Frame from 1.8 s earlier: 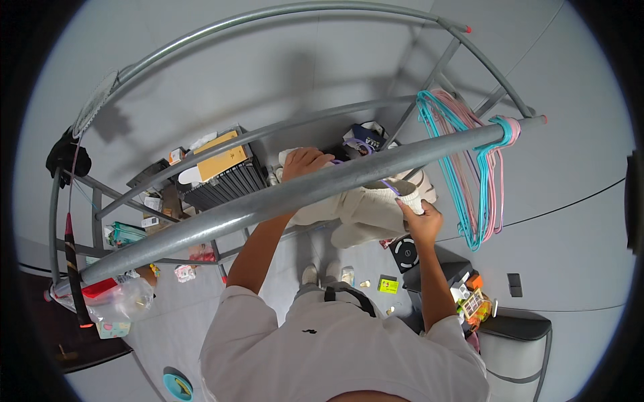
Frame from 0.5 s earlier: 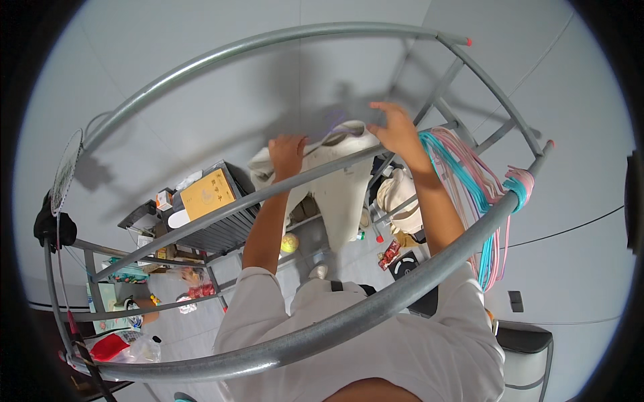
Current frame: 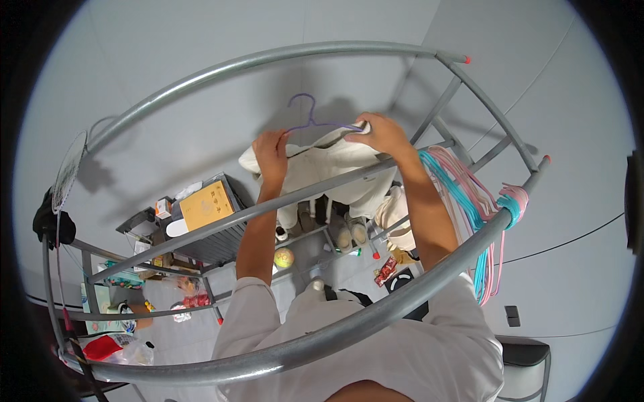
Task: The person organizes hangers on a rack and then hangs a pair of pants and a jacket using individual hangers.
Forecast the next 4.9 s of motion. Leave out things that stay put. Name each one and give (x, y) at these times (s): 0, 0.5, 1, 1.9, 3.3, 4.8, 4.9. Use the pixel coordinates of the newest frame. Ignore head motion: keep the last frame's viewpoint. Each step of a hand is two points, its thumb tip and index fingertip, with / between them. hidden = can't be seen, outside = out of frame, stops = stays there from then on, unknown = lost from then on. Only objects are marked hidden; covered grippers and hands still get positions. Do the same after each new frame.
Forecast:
cream pants: (324, 166) (334, 141) (356, 122) (390, 131) (377, 153) stops
purple hanger: (312, 123) (331, 89) (390, 62) (421, 72) (409, 62) stops
badminton racket: (58, 256) (58, 256) (58, 256) (58, 256) (80, 233) (520, 356) (510, 346)
left hand: (287, 134)/(284, 132) (279, 141)/(257, 129) (316, 162)/(306, 146) (309, 183)/(308, 174) (103, 379)/(120, 366) (420, 395)/(427, 387) (413, 389)/(419, 382)
right hand: (355, 130)/(359, 121) (383, 119)/(392, 110) (418, 113)/(424, 113) (433, 115)/(440, 103) (149, 312)/(142, 306) (430, 391)/(440, 383) (436, 379)/(446, 375)

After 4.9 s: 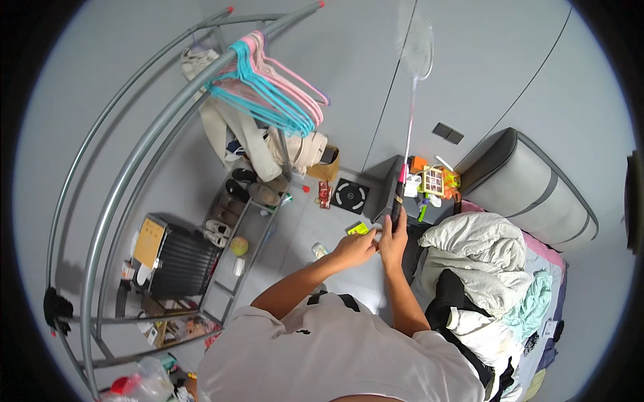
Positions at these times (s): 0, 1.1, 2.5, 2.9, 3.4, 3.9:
badminton racket: (411, 126) (318, 117) hidden hidden hidden hidden
left hand: (376, 244)/(377, 234) (321, 183)/(315, 182) (313, 184)/(313, 182) (356, 216)/(358, 214) (423, 310)/(425, 308) (432, 381)/(432, 379)
right hand: (388, 218)/(397, 209) (339, 150)/(344, 155) (327, 187)/(324, 185) (355, 236)/(355, 233) (414, 319)/(416, 315) (420, 388)/(422, 386)

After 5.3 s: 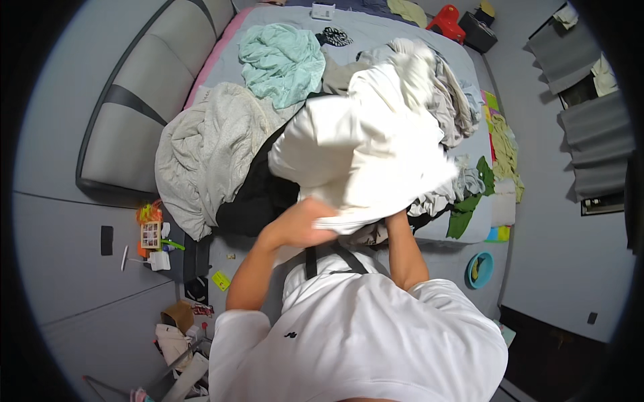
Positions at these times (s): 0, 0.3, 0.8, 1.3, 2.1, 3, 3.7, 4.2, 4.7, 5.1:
white padded jacket: (362, 151) (338, 162) (328, 171) (253, 238) (285, 381) outside outside outside outside (213, 393)
purple hanger: (131, 394) (131, 394) (131, 394) (131, 394) (131, 394) (131, 394) (131, 394) outside (128, 384) (127, 345)
left hand: (333, 230)/(334, 223) (285, 251)/(276, 237) (311, 222)/(313, 217) (196, 302)/(200, 290) outside outside outside outside outside outside
right hand: (397, 164)/(382, 158) (359, 141)/(355, 141) (331, 263)/(321, 248) (351, 215)/(345, 199) (268, 392)/(236, 384) outside outside/(131, 401) (134, 398)/(137, 400) (136, 369)/(139, 364) (154, 346)/(153, 340)

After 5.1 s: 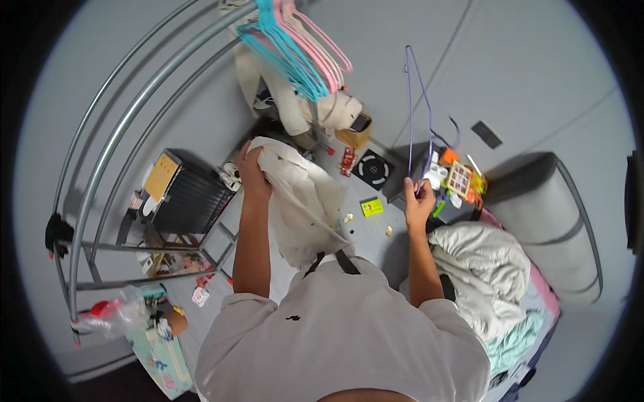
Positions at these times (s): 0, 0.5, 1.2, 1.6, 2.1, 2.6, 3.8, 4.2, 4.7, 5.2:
white padded jacket: (300, 201) (290, 202) (269, 216) (268, 222) (246, 202) (253, 200) (236, 194) (213, 206) (224, 216) (221, 198)
purple hanger: (425, 126) (379, 211) (306, 206) (282, 219) (268, 182) (239, 195) (205, 181) (163, 180) (184, 186) (204, 173)
left hand: (260, 147)/(256, 135) (253, 151)/(257, 144) (241, 188)/(236, 171) (261, 186)/(255, 170) (212, 157)/(206, 139) (200, 205)/(196, 192) (195, 181)/(190, 173) (161, 172)/(145, 153) (188, 208)/(182, 177) (224, 200)/(214, 180)
right hand: (408, 177)/(415, 184) (412, 201)/(405, 189) (302, 192)/(301, 175) (280, 186)/(273, 161) (306, 197)/(316, 180) (310, 127)/(313, 115) (269, 190)/(256, 152) (258, 149)/(266, 132) (263, 165)/(271, 144) (267, 166)/(281, 148)

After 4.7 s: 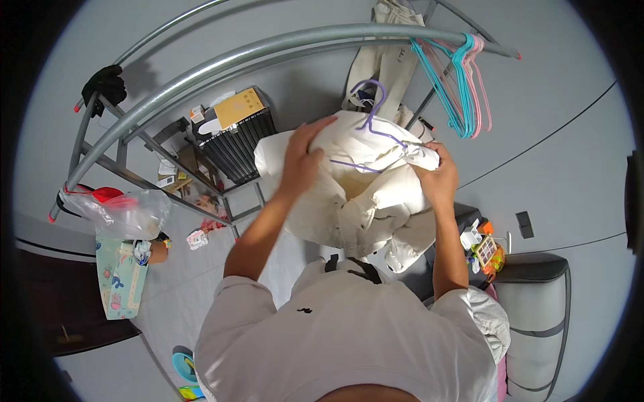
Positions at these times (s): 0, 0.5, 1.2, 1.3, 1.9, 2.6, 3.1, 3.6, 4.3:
white padded jacket: (352, 181) (336, 163) (349, 129) (348, 126) (339, 99) (320, 57) (344, 38) (372, 40) (372, 65)
purple hanger: (372, 134) (360, 134) (336, 97) (320, 75) (340, 72) (310, 30) (360, 2) outside outside
left hand: (316, 152)/(330, 122) (343, 166)/(338, 143) (316, 110)/(303, 93) (312, 103)/(304, 97) (321, 91)/(313, 91) (298, 42)/(288, 41) (317, 61)/(310, 57) (349, 68)/(347, 69) (354, 88)/(352, 86)
right hand: (410, 159)/(424, 148) (392, 160)/(410, 153) (363, 114)/(373, 102) (362, 108)/(371, 95) (370, 77)/(372, 65) (340, 36)/(343, 32) (380, 22)/(389, 22) (400, 16)/(412, 17) (385, 31)/(391, 23)

